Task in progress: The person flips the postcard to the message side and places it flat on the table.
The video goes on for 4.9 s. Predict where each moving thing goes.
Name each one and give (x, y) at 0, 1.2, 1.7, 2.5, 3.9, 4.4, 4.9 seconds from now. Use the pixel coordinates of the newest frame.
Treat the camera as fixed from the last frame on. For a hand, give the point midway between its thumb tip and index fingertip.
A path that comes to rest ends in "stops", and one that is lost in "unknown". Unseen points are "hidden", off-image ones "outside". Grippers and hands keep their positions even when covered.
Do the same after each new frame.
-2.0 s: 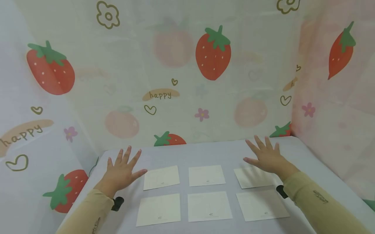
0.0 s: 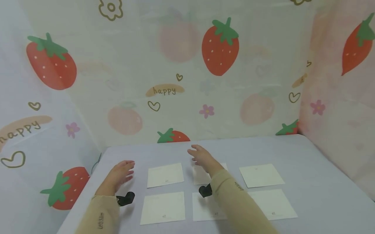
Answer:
white postcard with navy text stripes: (165, 175) (164, 175) (165, 175) (164, 173) (170, 164) (168, 161) (170, 165)
left hand: (136, 159) (145, 166) (146, 166) (147, 167) (151, 163) stops
right hand: (187, 146) (179, 159) (179, 160) (179, 164) (184, 155) stops

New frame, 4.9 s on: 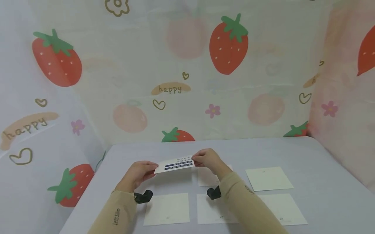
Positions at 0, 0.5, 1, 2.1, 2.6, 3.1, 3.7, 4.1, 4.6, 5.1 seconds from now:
white postcard with navy text stripes: (175, 165) (175, 166) (171, 168) (169, 173) (170, 174) (175, 175) stops
left hand: (158, 163) (156, 163) (153, 165) (150, 172) (150, 171) (154, 164) (169, 157) (178, 155) (187, 161) (190, 165)
right hand: (190, 156) (190, 158) (186, 163) (184, 169) (183, 169) (186, 161) (203, 150) (214, 149) (226, 156) (230, 160)

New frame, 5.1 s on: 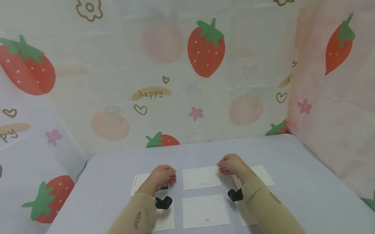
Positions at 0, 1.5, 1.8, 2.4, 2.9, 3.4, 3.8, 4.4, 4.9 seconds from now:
white postcard with gold sun and moon: (202, 177) (198, 177) (198, 176) (198, 174) (197, 170) (195, 168) (194, 165) (196, 168) (197, 169)
right hand: (214, 162) (210, 166) (209, 169) (210, 167) (210, 164) (209, 160) (209, 159) (209, 161) (210, 162)

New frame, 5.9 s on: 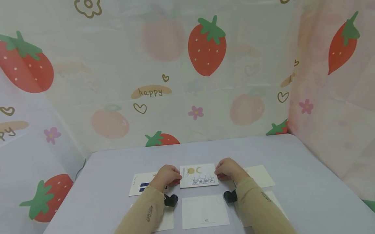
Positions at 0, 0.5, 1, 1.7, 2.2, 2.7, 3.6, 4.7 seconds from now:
left hand: (179, 173) (178, 174) (178, 173) (180, 164) (193, 164) (208, 163) (225, 171) (226, 171)
right hand: (212, 168) (212, 169) (212, 168) (217, 158) (231, 154) (247, 153) (260, 163) (260, 167)

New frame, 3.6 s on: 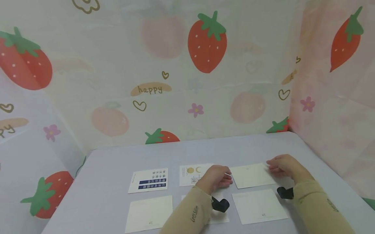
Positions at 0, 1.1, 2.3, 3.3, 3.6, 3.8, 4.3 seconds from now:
dark green postcard with white back: (252, 175) (254, 175) (255, 169) (255, 166) (254, 168) (255, 169) (256, 171)

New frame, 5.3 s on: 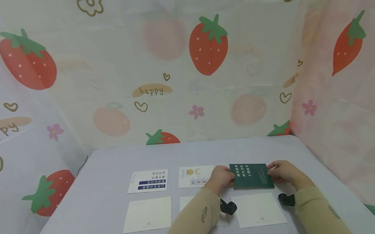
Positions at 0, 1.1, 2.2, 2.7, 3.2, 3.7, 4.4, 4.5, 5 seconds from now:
left hand: (228, 169) (226, 169) (194, 166) (153, 179) (122, 195) (121, 195) (128, 198) (129, 199) (131, 201)
right hand: (260, 168) (261, 169) (229, 160) (196, 172) (178, 187) (172, 194) (169, 193) stops

